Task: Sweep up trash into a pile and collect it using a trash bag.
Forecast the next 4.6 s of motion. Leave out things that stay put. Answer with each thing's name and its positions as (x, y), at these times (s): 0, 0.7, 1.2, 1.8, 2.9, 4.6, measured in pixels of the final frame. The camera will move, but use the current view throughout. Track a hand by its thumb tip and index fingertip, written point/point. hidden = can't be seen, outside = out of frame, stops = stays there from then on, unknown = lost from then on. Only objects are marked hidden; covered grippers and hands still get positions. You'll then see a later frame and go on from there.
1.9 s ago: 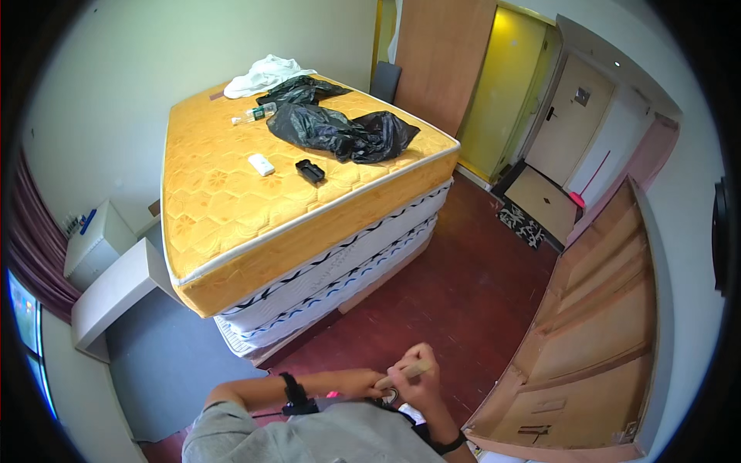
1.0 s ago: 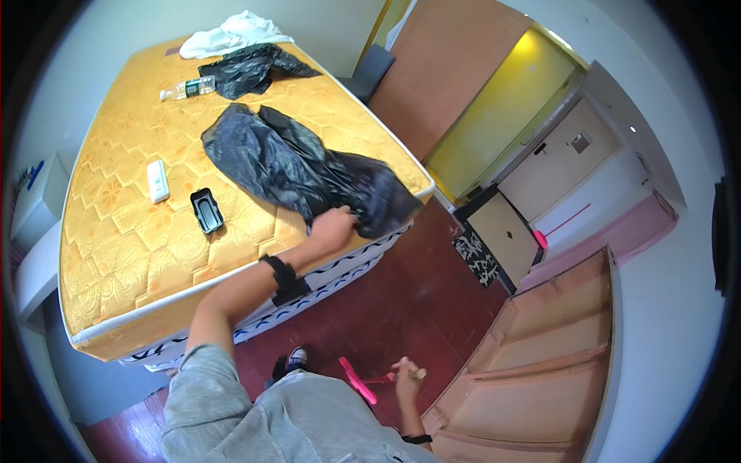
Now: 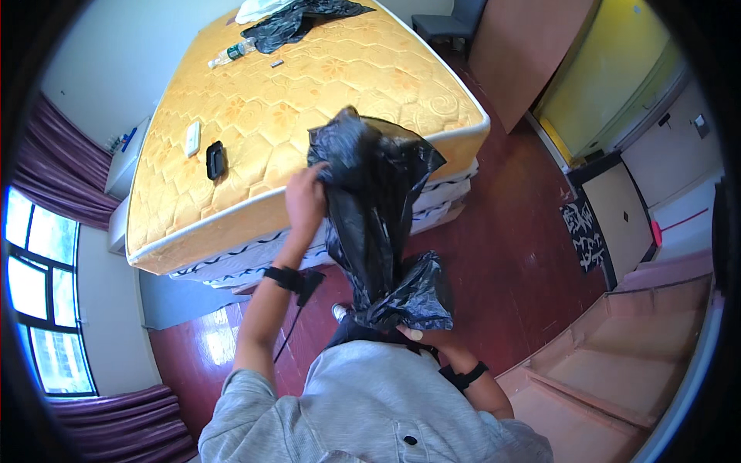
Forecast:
pink broom with red and wooden handle: (412, 335) (341, 326) (269, 351) (272, 377) (225, 409) (192, 454)
black trash bag: (376, 220) (197, 292) (208, 395) (272, 446) (217, 451) (192, 445)
left hand: (321, 180)/(323, 167) (185, 339)/(184, 325) (252, 403)/(239, 398) outside (262, 440)/(250, 437) (224, 419)/(224, 428)
right hand: (415, 314)/(413, 313) (330, 319)/(317, 303) (278, 373)/(275, 364) (284, 396)/(276, 384) (235, 409)/(238, 434) (197, 455)/(200, 462)

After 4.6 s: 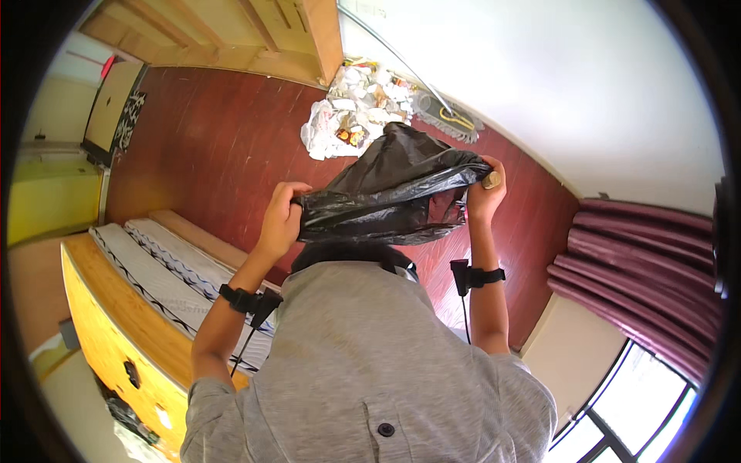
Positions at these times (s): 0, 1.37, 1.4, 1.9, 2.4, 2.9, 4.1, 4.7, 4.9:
pink broom with red and wooden handle: (489, 182) (312, 260) (310, 264) (360, 275) (329, 186) (350, 260) (412, 225) (419, 230) (425, 215)
black trash bag: (394, 191) (232, 248) (232, 250) (257, 276) (282, 252) (225, 250) (315, 252) (318, 231) (319, 230)
left hand: (288, 200)/(302, 188) (220, 256)/(207, 220) (211, 256)/(194, 222) (190, 275)/(187, 255) (245, 292)/(263, 291) (140, 258)/(139, 247) (324, 286)/(321, 287) (313, 252)/(309, 255) (307, 248)/(303, 250)
right hand: (480, 175)/(480, 161) (297, 254)/(285, 249) (296, 261)/(285, 258) (349, 278)/(342, 286) (312, 194)/(303, 153) (350, 268)/(339, 273) (443, 237)/(445, 245) (440, 252)/(444, 258) (453, 254)/(461, 260)

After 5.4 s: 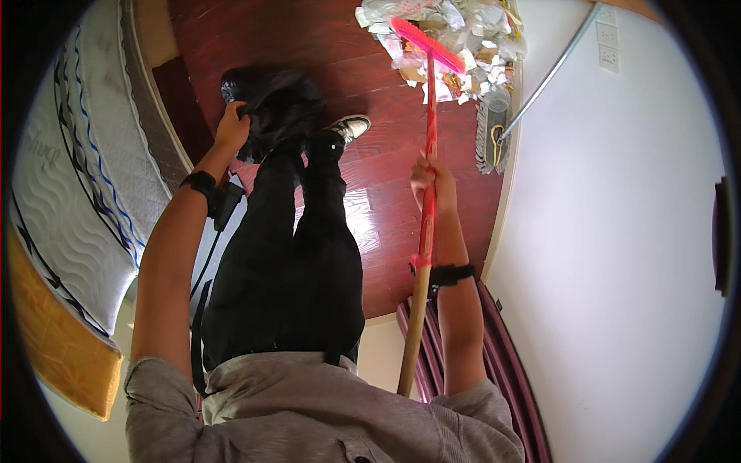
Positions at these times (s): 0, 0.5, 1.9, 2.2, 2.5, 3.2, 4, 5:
pink broom with red and wooden handle: (430, 185) (447, 187) (358, 231) (365, 240) (362, 233) (372, 200) (414, 139) (444, 115)
black trash bag: (273, 106) (262, 120) (268, 108) (274, 103) (262, 97) (252, 84) (289, 73) (299, 57)
left hand: (245, 113)/(241, 101) (242, 147)/(240, 135) (239, 112)/(231, 109) (249, 106)/(240, 108) (247, 89)/(241, 91) (220, 78)/(219, 78) (258, 96)/(255, 92) (314, 77)/(307, 75)
right hand: (431, 156)/(425, 155) (484, 133)/(484, 124) (364, 247)/(351, 258) (364, 277)/(360, 291) (373, 281)/(370, 290) (402, 246)/(414, 248) (436, 180)/(447, 182) (477, 154)/(485, 155)

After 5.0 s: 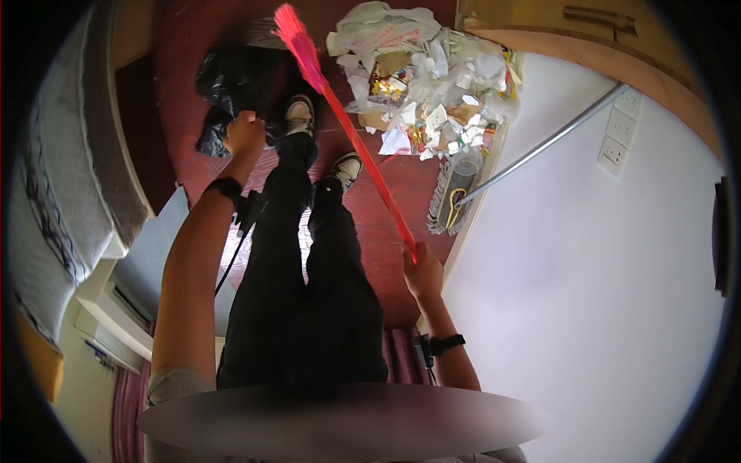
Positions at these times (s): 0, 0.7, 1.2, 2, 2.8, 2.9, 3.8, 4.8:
pink broom with red and wooden handle: (382, 191) (367, 169) (366, 121) (372, 93) (353, 125) (348, 115) (472, 189) (390, 208)
black trash bag: (245, 90) (243, 77) (239, 44) (251, 26) (251, 27) (250, 24) (262, 33) (259, 26)
pile of paper and plastic trash: (426, 81) (426, 81) (426, 81) (426, 81) (426, 81) (426, 81) (424, 93) (403, 94)
left hand: (256, 116)/(251, 112) (269, 85)/(260, 83) (273, 51)/(258, 47) (274, 51)/(258, 52) (264, 41)/(256, 47) (263, 43)/(256, 46) (263, 45)/(257, 47) (284, 42)/(279, 42)
right hand: (405, 245)/(416, 245) (387, 209)/(392, 221) (379, 147)/(381, 164) (372, 123)/(383, 115) (355, 176)/(369, 160) (349, 164)/(364, 151) (464, 222)/(454, 221) (367, 255)/(394, 230)

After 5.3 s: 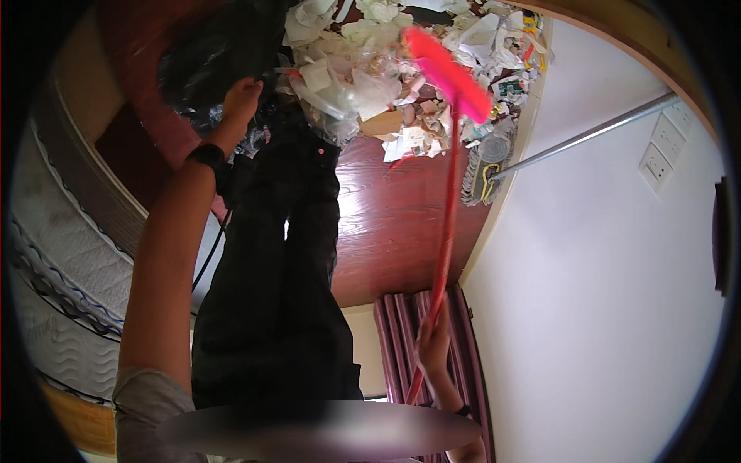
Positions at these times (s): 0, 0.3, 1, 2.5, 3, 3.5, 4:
pink broom with red and wooden handle: (446, 243) (469, 223) (424, 248) (375, 239) (395, 273) (399, 246) (370, 291)
black trash bag: (220, 58) (221, 61) (218, 71) (222, 85) (220, 76) (218, 73) (220, 69)
pile of paper and plastic trash: (405, 72) (401, 75) (379, 89) (359, 96) (358, 86) (379, 107) (373, 101)
left hand: (262, 82)/(257, 84) (268, 80)/(263, 80) (272, 98)/(263, 96) (285, 105)/(277, 109) (268, 115)/(261, 116) (277, 101)/(268, 98) (281, 100)/(269, 94)
right hand: (426, 317)/(446, 295) (458, 230)/(477, 217) (413, 327)/(432, 303) (376, 307)/(387, 277) (391, 354)/(406, 330) (386, 288)/(404, 268) (358, 327)/(373, 311)

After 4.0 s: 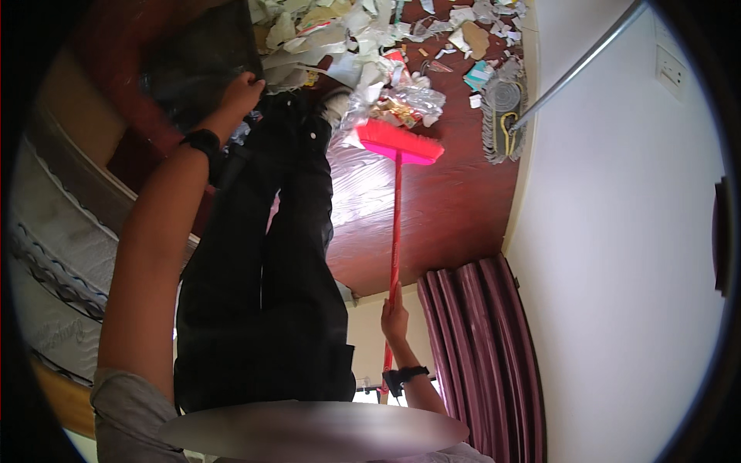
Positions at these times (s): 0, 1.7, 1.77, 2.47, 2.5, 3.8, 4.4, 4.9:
pink broom with red and wooden handle: (396, 260) (458, 202) (466, 193) (377, 202) (389, 198) (480, 153) (392, 200) (445, 159)
black trash bag: (199, 67) (183, 87) (189, 85) (191, 90) (189, 91) (189, 104) (195, 106) (196, 99)
pile of paper and plastic trash: (353, 58) (328, 22) (331, 20) (306, 10) (306, 6) (311, 35) (294, 46) (280, 47)
left hand: (263, 79)/(252, 78) (235, 88)/(230, 88) (237, 84)/(232, 83) (246, 87)/(250, 83) (246, 89)/(251, 86) (230, 99)/(232, 98) (252, 98)/(251, 96) (249, 94)/(252, 95)
right hand: (387, 301)/(401, 282) (443, 235)/(465, 213) (448, 211)/(469, 190) (404, 299)/(409, 264) (414, 301)/(422, 266) (480, 207)/(494, 179) (414, 274)/(418, 229) (466, 249)/(475, 207)

